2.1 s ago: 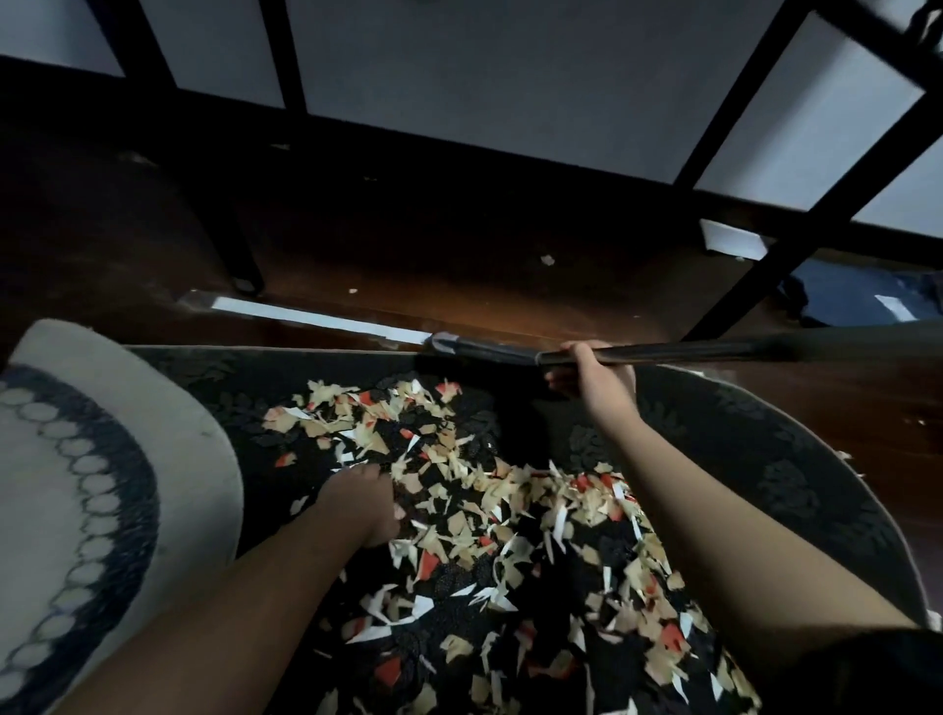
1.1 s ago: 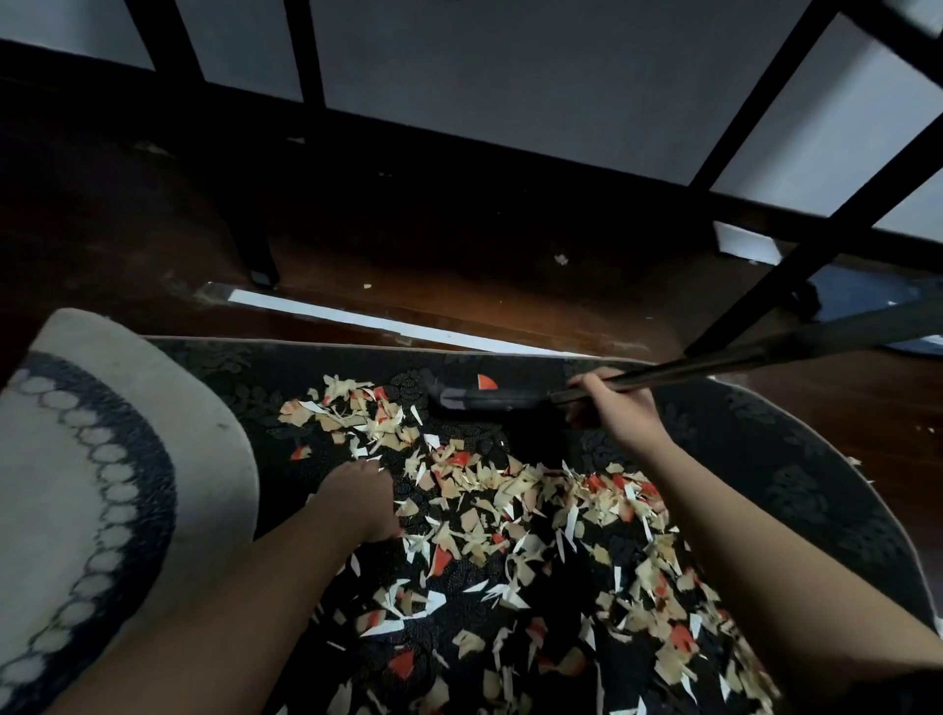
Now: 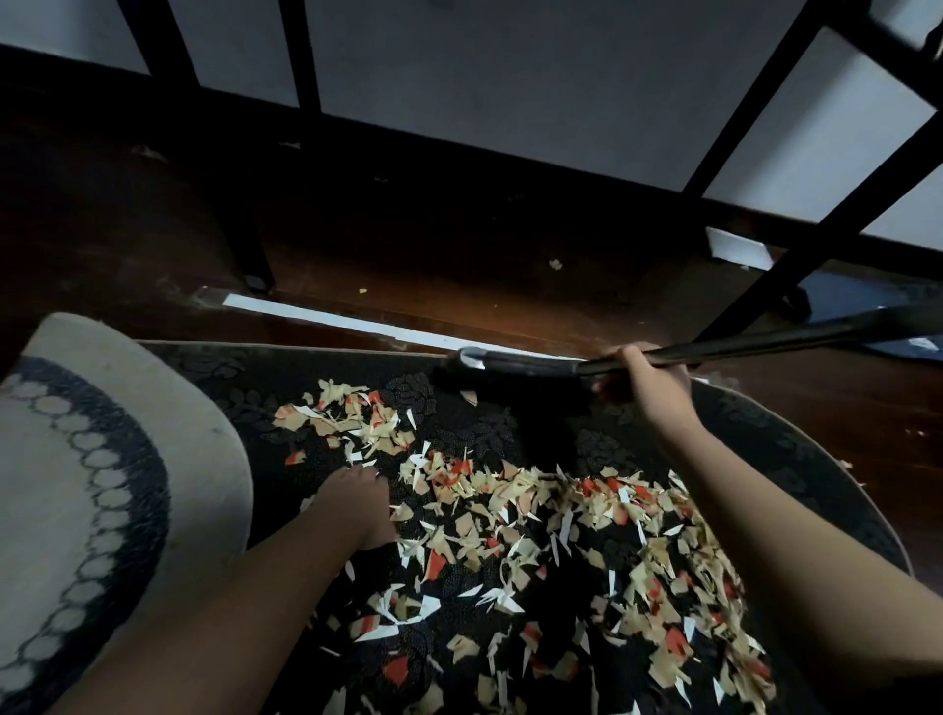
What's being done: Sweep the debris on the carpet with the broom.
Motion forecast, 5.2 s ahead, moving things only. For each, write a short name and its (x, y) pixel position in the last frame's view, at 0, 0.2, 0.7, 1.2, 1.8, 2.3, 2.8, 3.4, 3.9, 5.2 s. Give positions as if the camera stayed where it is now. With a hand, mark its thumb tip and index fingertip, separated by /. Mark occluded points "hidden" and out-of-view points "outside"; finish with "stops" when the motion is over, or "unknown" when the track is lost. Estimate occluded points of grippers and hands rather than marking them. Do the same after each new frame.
black broom: (670, 354) (659, 370) (668, 357) (677, 368) (641, 403) (614, 362) (631, 354) (628, 375) (540, 383) (554, 360)
pile of paper scraps: (513, 528) (510, 527) (512, 528) (516, 529) (498, 538) (482, 535) (484, 539) (483, 539) (455, 534) (456, 536)
left hand: (398, 515)/(382, 465) (399, 520)/(380, 467) (399, 519)/(382, 464) (399, 517)/(385, 465) (365, 537)/(351, 485) (341, 536)/(324, 491) (339, 540)/(322, 494) (336, 540)/(322, 497) (324, 536)/(311, 505) (319, 541)/(312, 514)
right hand: (617, 355)/(601, 359) (583, 371)/(568, 380) (608, 359)/(593, 365) (601, 388)/(584, 398) (562, 411)/(546, 411) (540, 353)/(525, 356) (570, 357)/(555, 362) (567, 386)/(552, 391) (448, 385)/(437, 387) (475, 377)/(467, 391)

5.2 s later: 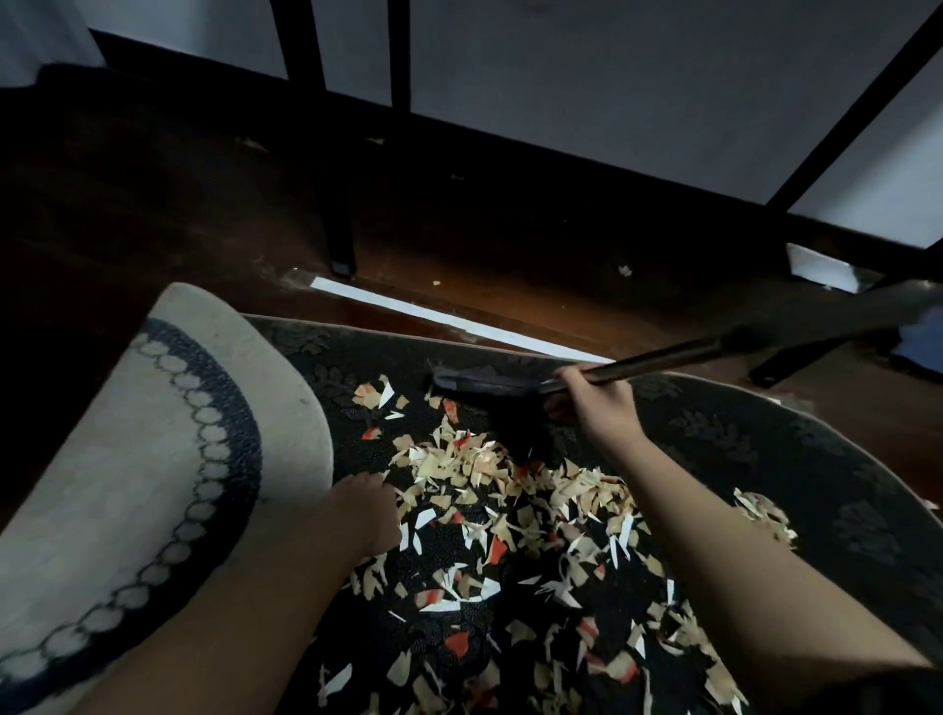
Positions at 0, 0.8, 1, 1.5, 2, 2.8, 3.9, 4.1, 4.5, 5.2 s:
black broom: (641, 364) (629, 387) (658, 374) (623, 373) (634, 372) (647, 386) (573, 325) (538, 344) (544, 313) (519, 313)
pile of paper scraps: (530, 523) (530, 527) (534, 527) (530, 528) (530, 527) (528, 531) (502, 530) (492, 534) (501, 533) (487, 530)
left hand: (395, 514)/(387, 489) (400, 508)/(386, 482) (397, 513)/(387, 483) (396, 512)/(385, 483) (397, 514)/(383, 489) (383, 518)/(369, 486) (324, 527)/(307, 524) (323, 529)/(303, 528) (318, 535)/(300, 539) (318, 532)/(301, 527)
right hand: (559, 374)/(549, 387) (538, 391)/(526, 396) (595, 391)/(575, 396) (533, 384)/(521, 389) (549, 385)/(534, 388) (582, 399)/(563, 404) (514, 336)/(497, 342) (456, 341)/(445, 347) (481, 350)/(475, 363) (450, 340)/(448, 350)

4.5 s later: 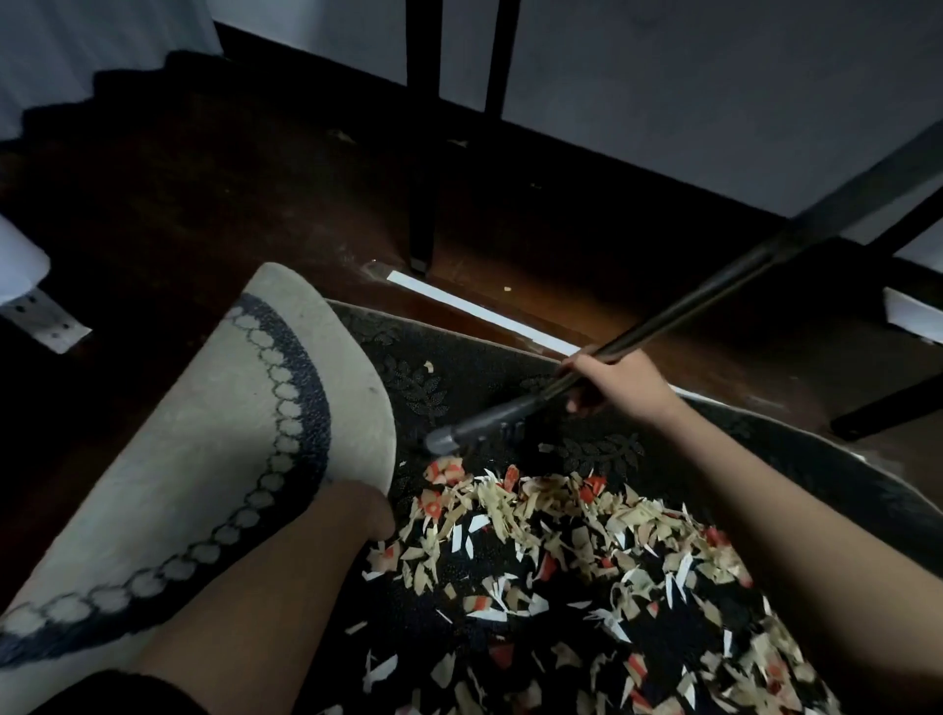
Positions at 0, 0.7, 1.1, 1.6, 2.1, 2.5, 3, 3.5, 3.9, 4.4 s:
black broom: (641, 333) (611, 330) (618, 351) (664, 373) (654, 402) (678, 425) (697, 405) (705, 438) (664, 463) (652, 441)
pile of paper scraps: (572, 551) (554, 546) (557, 549) (572, 550) (575, 558) (576, 560) (587, 563) (587, 566) (584, 571) (583, 572)
left hand: (379, 522)/(360, 523) (379, 519)/(361, 511) (382, 517)/(366, 504) (381, 515)/(365, 501) (380, 519)/(359, 505) (380, 511)/(360, 500) (382, 532)/(361, 515) stops
right hand: (569, 363)/(560, 375) (535, 348)/(530, 359) (541, 349)/(526, 348) (592, 378)/(569, 378) (583, 420)/(562, 419) (607, 420)/(583, 418) (619, 398)/(596, 394) (630, 432)/(607, 427) (578, 457)/(556, 452) (560, 435)/(540, 429)

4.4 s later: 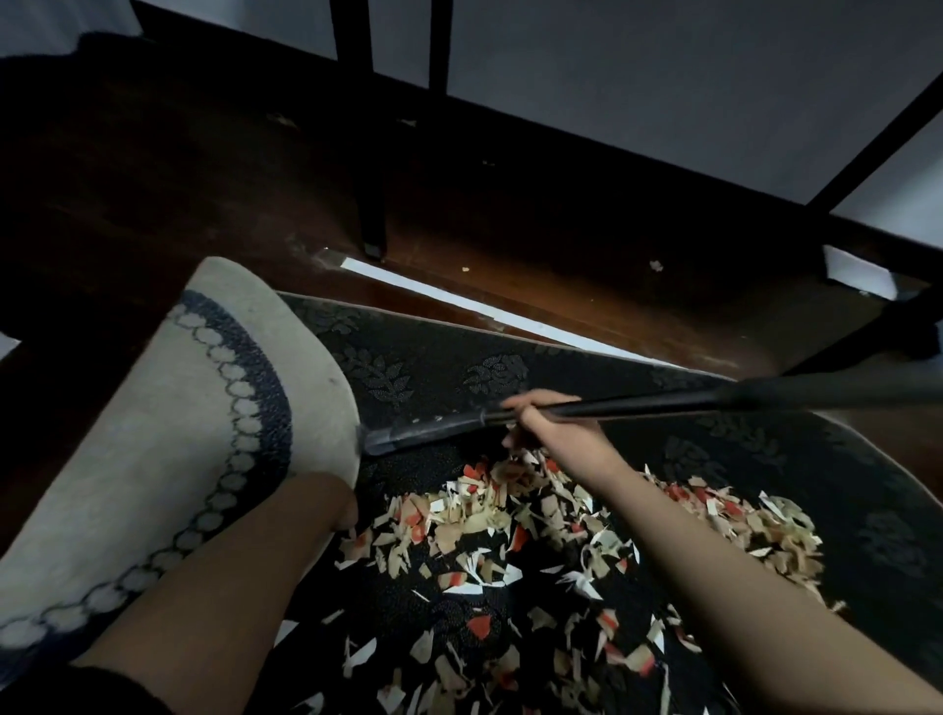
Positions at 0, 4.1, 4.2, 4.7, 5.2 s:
black broom: (604, 407) (662, 446) (676, 437) (645, 442) (758, 442)
pile of paper scraps: (545, 538) (590, 608) (596, 621) (592, 617) outside
right hand: (517, 409)/(497, 405) (572, 453)/(548, 451) (592, 446)/(568, 443) (559, 443)/(539, 439) (633, 430)/(601, 431)

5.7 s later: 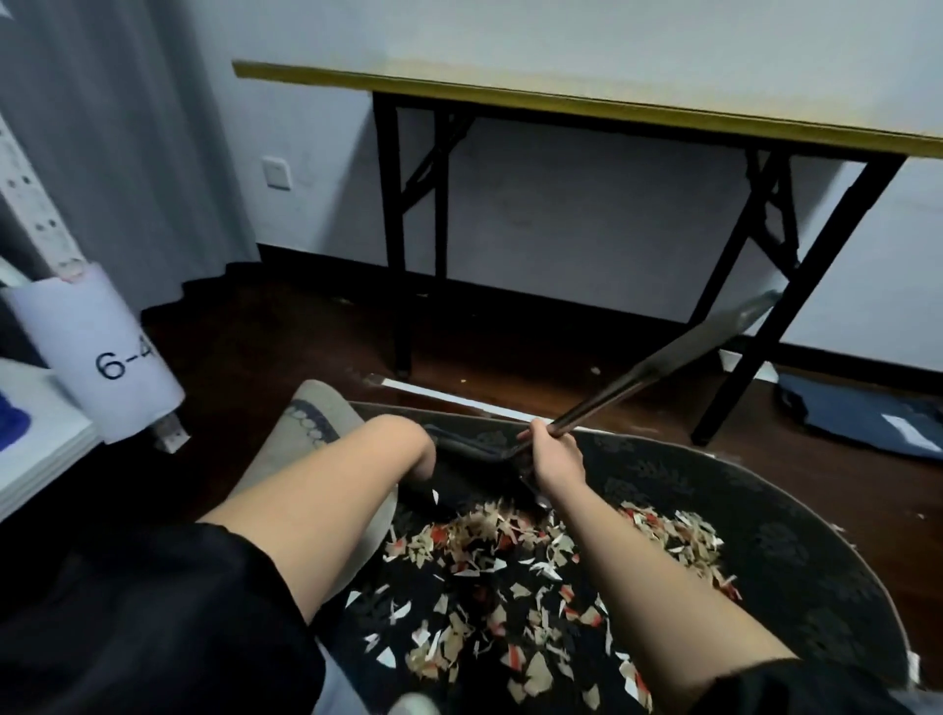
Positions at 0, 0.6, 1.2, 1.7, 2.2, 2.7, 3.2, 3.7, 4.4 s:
black broom: (582, 411) (522, 458) (479, 545) (488, 529) (546, 533) (524, 552) (519, 542) (509, 539) (530, 542)
pile of paper scraps: (516, 568) (516, 568) (453, 495) (454, 485) (500, 492) (490, 499) (482, 495) (470, 497) (484, 501)
left hand: (412, 465)/(397, 473) (320, 525)/(314, 527) (319, 589)/(312, 591) (327, 599)/(320, 597) (333, 610)/(327, 604) (328, 621)/(318, 614) (326, 614)/(318, 611) (316, 616)/(307, 619) (314, 615)/(308, 615)
right hand: (533, 418)/(514, 438) (454, 484)/(438, 510) (416, 539)/(400, 547) (421, 522)/(400, 528) (486, 519)/(469, 526) (463, 536)/(448, 543) (455, 527)/(442, 529) (444, 527)/(430, 540) (471, 527)/(453, 541)

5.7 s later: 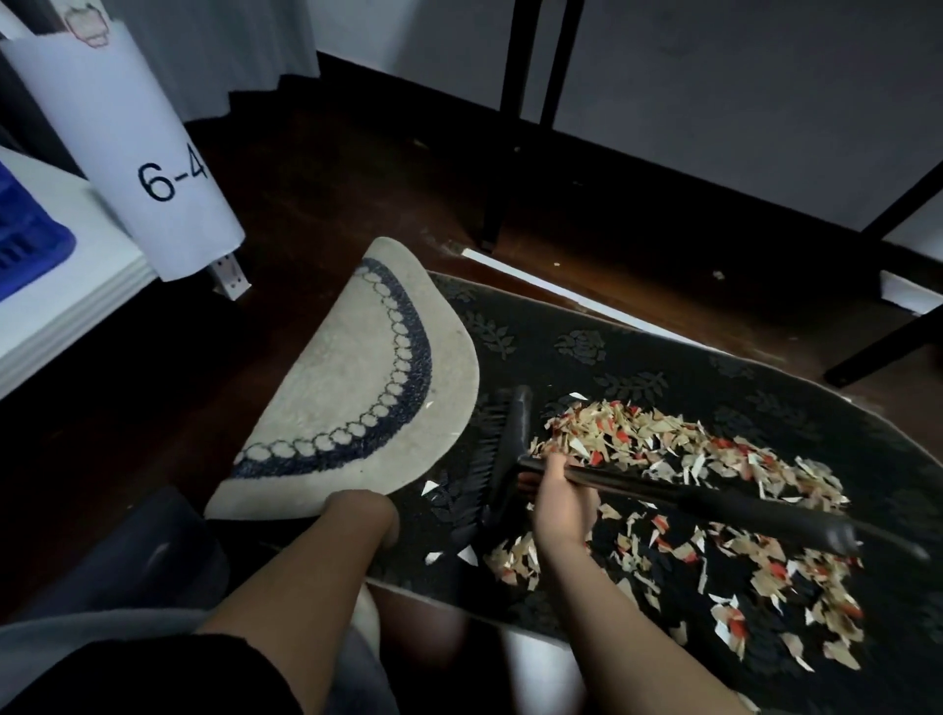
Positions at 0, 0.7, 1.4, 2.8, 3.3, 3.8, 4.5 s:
black broom: (631, 485) (644, 496) (601, 477) (611, 505) (598, 504) (674, 519) (697, 545)
pile of paper scraps: (675, 467) (682, 470) (677, 464) (679, 473) (680, 476) (691, 486) (710, 495)
left hand: (380, 527)/(372, 519) (384, 529)/(374, 522) (377, 526)/(370, 519) (378, 526)/(367, 525) (382, 524)/(372, 520) (383, 524)/(376, 525) (400, 526)/(391, 526)
right hand: (551, 452)/(525, 467) (569, 457)/(539, 468) (518, 447)/(497, 459) (531, 459)/(506, 475) (502, 474)/(481, 488) (587, 480)/(565, 481) (600, 507)/(578, 508)

